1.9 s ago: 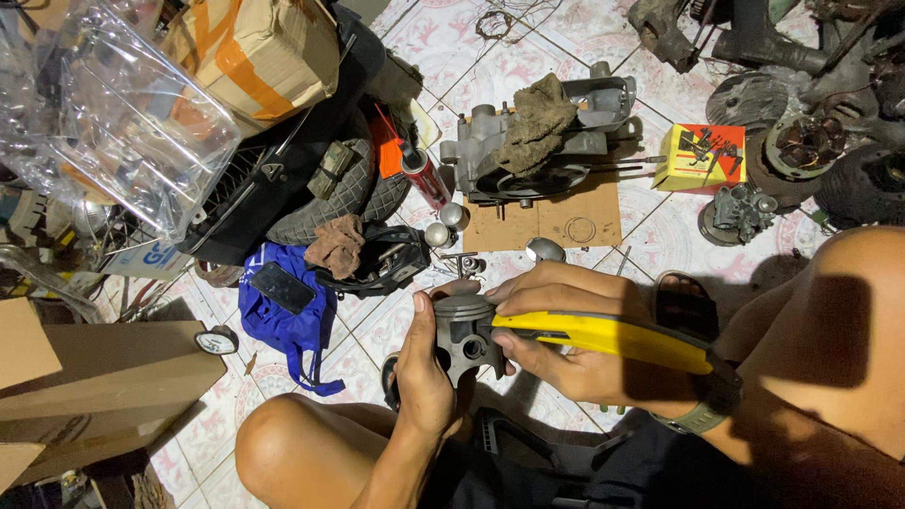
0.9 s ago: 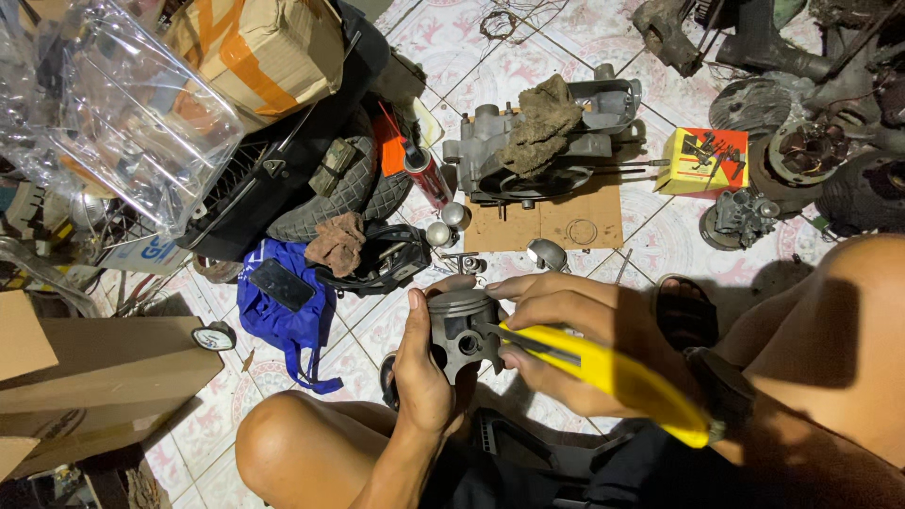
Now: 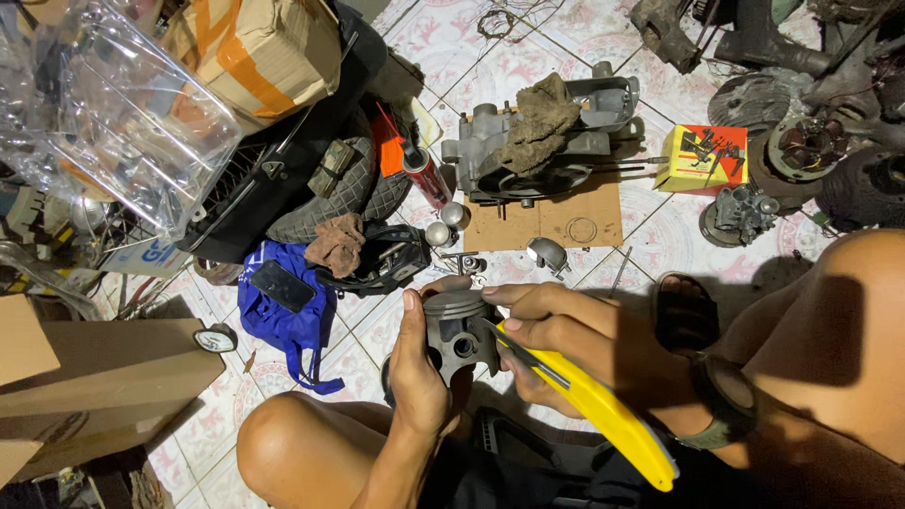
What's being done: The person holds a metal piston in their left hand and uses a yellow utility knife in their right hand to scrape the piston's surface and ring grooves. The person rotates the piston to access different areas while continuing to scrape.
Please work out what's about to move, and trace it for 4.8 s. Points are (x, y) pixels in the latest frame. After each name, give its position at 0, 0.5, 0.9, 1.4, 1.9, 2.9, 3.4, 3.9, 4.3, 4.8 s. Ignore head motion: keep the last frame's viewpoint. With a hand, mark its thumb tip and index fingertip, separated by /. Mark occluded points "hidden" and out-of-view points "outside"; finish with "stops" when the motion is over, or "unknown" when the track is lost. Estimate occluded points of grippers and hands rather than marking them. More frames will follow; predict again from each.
grey metal piston: (460, 332) (458, 333) (460, 333) (458, 334) (459, 336) (469, 334) (467, 332) (470, 328) (475, 328) (478, 333)
yellow utility knife: (590, 399) (592, 393) (593, 398) (595, 403) (599, 401) (589, 386) (593, 366) (595, 320) (597, 315) (613, 302)
left hand: (408, 304)/(465, 290) (405, 304)/(463, 290) (410, 303)/(465, 289) (406, 304)/(465, 290) (408, 308)/(467, 293) (423, 304)/(480, 296) (433, 299)/(497, 304) (428, 298)/(505, 308) (436, 299)/(508, 311) (441, 298)/(516, 317)
right hand: (508, 369)/(506, 331) (507, 367)/(510, 337) (507, 372)/(508, 344) (505, 375)/(511, 350) (512, 371)/(523, 344) (508, 365)/(511, 328) (515, 364)/(502, 321) (513, 330)/(505, 293) (514, 326)/(501, 295) (521, 318)/(519, 287)

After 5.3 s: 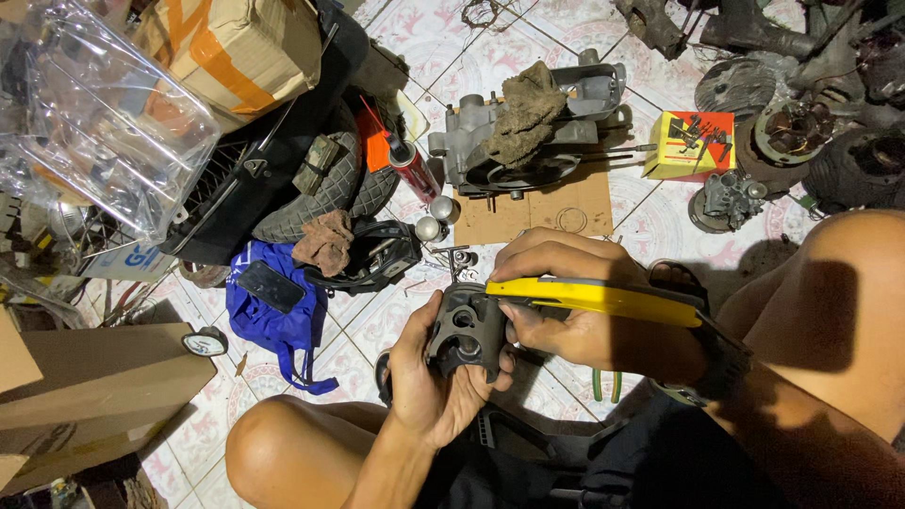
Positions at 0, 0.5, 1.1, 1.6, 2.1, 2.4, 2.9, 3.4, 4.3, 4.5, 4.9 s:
yellow utility knife: (591, 297) (589, 318) (602, 305) (597, 288) (592, 287) (594, 286) (591, 296) (593, 293) (583, 321) stops
left hand: (438, 303)/(505, 319) (438, 303)/(504, 326) (439, 302)/(508, 327) (441, 304)/(507, 325) (441, 305)/(500, 319) (442, 306)/(503, 322) (446, 307)/(507, 332) (444, 307)/(503, 332) (435, 310)/(492, 331) (435, 312)/(495, 333) (431, 310)/(489, 329)
right hand: (502, 317)/(494, 289) (501, 326)/(494, 303) (506, 322)/(504, 299) (503, 315)/(507, 297) (505, 318)/(510, 293) (504, 319)/(513, 299) (508, 319)/(504, 299) (507, 319)/(503, 299) (506, 325)/(495, 308) (504, 326)/(490, 307) (508, 329)/(486, 312)

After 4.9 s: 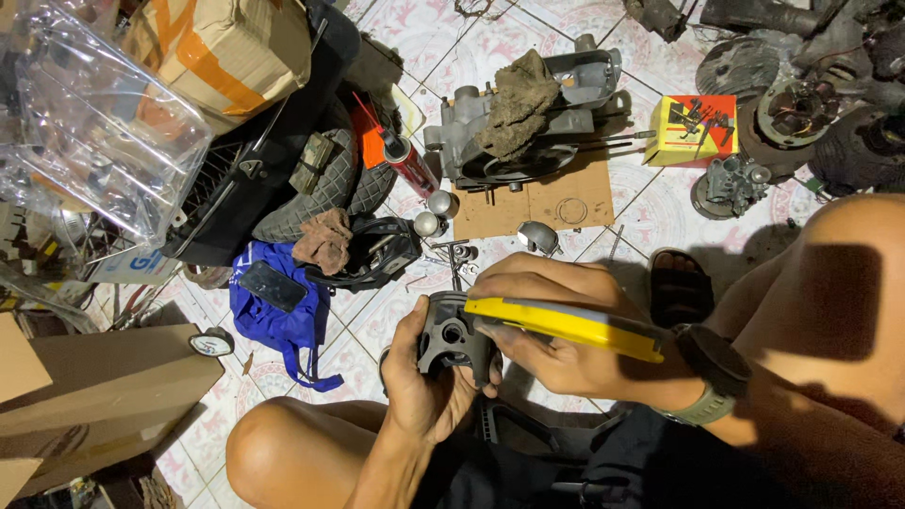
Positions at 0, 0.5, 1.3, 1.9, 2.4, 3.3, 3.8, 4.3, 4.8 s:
grey metal piston: (455, 335) (454, 338) (455, 338) (458, 336) (460, 335) (450, 336) (449, 340) (444, 345) (442, 348)
yellow utility knife: (563, 322) (565, 331) (589, 290) (577, 305) (570, 313) (579, 321) (585, 340) (577, 340) (576, 345)
left hand: (423, 309)/(482, 327) (421, 312)/(484, 332) (425, 309)/(491, 336) (425, 308)/(492, 334) (431, 306)/(498, 332) (422, 301)/(475, 301) (421, 307)/(474, 304) (415, 314)/(460, 307) (410, 321)/(456, 310)
right hand: (492, 330)/(471, 313) (492, 339)/(477, 309) (498, 335)/(484, 307) (500, 333)/(482, 300) (510, 331)/(484, 305) (501, 341)/(481, 309) (503, 343)/(485, 333) (495, 349)/(480, 339) (499, 357)/(478, 341)

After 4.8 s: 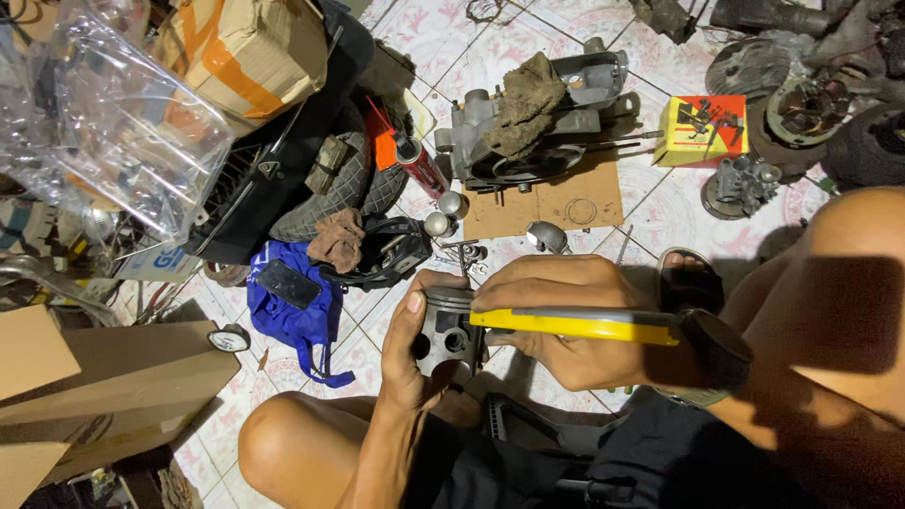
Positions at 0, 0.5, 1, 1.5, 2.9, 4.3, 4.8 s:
grey metal piston: (448, 331) (443, 334) (436, 364) (425, 360) (440, 360) stops
yellow utility knife: (573, 322) (582, 307) (618, 270) (596, 281) (553, 357) (543, 351) (542, 343)
left hand: (418, 304)/(462, 296) (414, 319)/(452, 303) (454, 386)/(440, 343) (390, 344)/(437, 314) (402, 329)/(459, 316) (402, 326)/(459, 315) (405, 322)/(463, 314)
right hand: (500, 333)/(480, 318) (497, 347)/(485, 326) (512, 310)/(504, 272) (498, 322)/(492, 287) (483, 384)/(458, 364) (464, 386)/(449, 352) (468, 374)/(453, 344)

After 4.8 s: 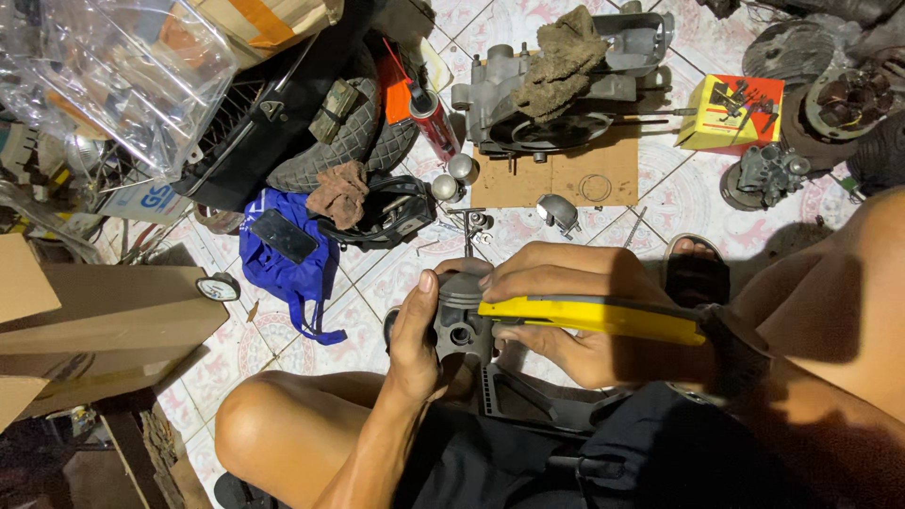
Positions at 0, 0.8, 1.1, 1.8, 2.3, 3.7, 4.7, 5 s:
left hand: (429, 280)/(488, 278) (425, 284)/(484, 277) (418, 284)/(475, 274) (413, 282)/(470, 272) (412, 284)/(466, 274) (412, 279)/(468, 275) (433, 274)/(490, 288) (434, 273)/(488, 290)
right hand: (505, 341)/(489, 307) (508, 339)/(491, 304) (507, 351)/(484, 318) (499, 337)/(488, 305) (496, 335)/(488, 299) (499, 317)/(488, 283) (500, 311)/(488, 281) (499, 310)/(484, 277)

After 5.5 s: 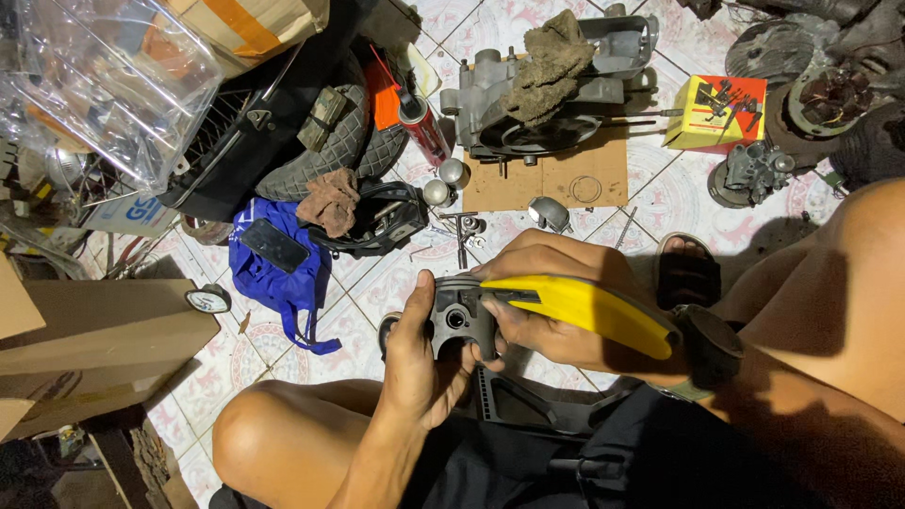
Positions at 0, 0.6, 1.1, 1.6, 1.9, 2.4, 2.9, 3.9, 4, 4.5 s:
yellow utility knife: (580, 304) (577, 310) (580, 311) (580, 306) (575, 317) (581, 315) (581, 308) (573, 286) (573, 283) (576, 298)
left hand: (428, 282)/(487, 301) (430, 282)/(492, 306) (430, 282)/(490, 314) (430, 282)/(487, 319) (431, 280)/(492, 309) (433, 281)/(494, 300) (436, 281)/(497, 309) (448, 285)/(505, 316) stops
right hand: (495, 310)/(484, 287) (496, 321)/(482, 297) (498, 320)/(484, 294) (493, 316)/(484, 291) (498, 325)/(480, 295) (496, 327)/(483, 301) (501, 321)/(492, 296) (508, 312)/(498, 286) (505, 311)/(494, 277) (507, 325)/(493, 297)

